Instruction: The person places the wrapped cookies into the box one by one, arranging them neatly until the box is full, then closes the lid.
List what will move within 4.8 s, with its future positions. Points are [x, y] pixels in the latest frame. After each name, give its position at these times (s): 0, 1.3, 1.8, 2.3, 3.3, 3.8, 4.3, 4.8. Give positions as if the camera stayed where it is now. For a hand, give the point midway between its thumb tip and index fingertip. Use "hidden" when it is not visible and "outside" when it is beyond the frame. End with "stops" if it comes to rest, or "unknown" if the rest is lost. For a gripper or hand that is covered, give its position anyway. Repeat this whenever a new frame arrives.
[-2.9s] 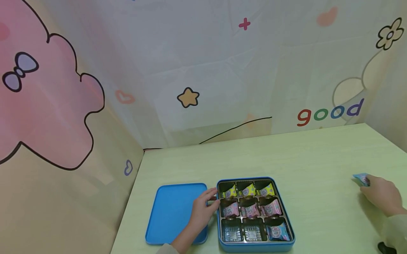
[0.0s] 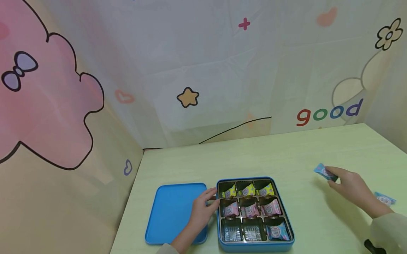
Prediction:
blue wrapped cookie: [326, 172] [308, 173] [302, 176] [297, 178] [284, 185] [278, 188] [274, 192] [270, 197]
right hand: [321, 171] [305, 172] [298, 175] [294, 177] [282, 183] [276, 186] [273, 190] [268, 195]

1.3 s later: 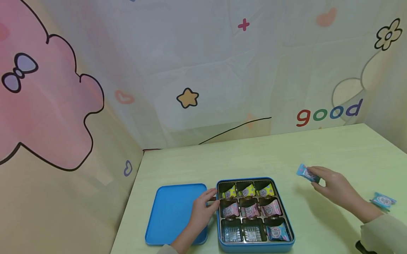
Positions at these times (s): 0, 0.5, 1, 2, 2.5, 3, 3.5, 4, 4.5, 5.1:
blue wrapped cookie: [308, 174] [302, 176] [297, 179] [284, 185] [278, 188] [274, 193] [270, 198] [265, 205] [261, 210] [257, 216]
right hand: [305, 173] [298, 175] [294, 178] [282, 184] [276, 186] [273, 190] [268, 196] [265, 201] [261, 206] [258, 212]

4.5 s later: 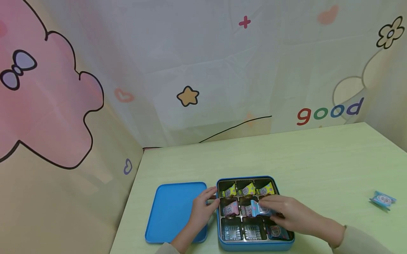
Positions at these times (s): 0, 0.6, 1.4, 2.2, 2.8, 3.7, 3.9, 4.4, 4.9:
blue wrapped cookie: [261, 209] [257, 215] [254, 223] [254, 227] [253, 231] stops
right hand: [261, 205] [258, 211] [255, 218] [254, 221] [253, 222] [254, 214] [255, 212] [259, 207] [267, 198]

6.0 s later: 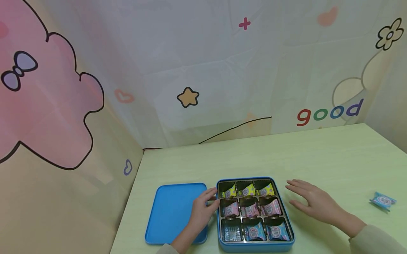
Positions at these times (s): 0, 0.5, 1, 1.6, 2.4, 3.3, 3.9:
right hand: [283, 189] [289, 187] [295, 185] [306, 182] [326, 179] [349, 183] [357, 187]

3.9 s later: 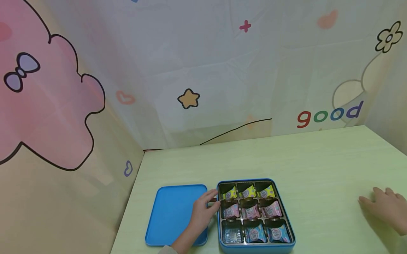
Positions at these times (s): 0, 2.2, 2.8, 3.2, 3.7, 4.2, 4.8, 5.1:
blue wrapped cookie: hidden hidden [357, 194] [355, 193] [350, 190] [345, 188] [337, 186] [334, 185]

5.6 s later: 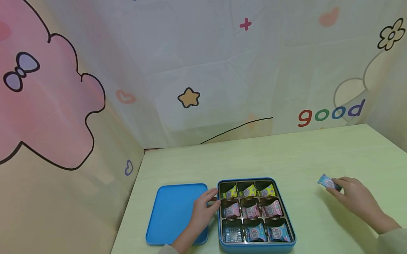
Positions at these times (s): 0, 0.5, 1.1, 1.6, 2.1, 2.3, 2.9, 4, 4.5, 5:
blue wrapped cookie: [329, 183] [323, 182] [315, 183] [307, 184] [301, 186] [298, 186] [288, 189] [270, 200] [262, 205] [256, 211]
right hand: [322, 181] [316, 181] [309, 182] [301, 183] [296, 184] [293, 185] [282, 188] [267, 196] [259, 201] [253, 206]

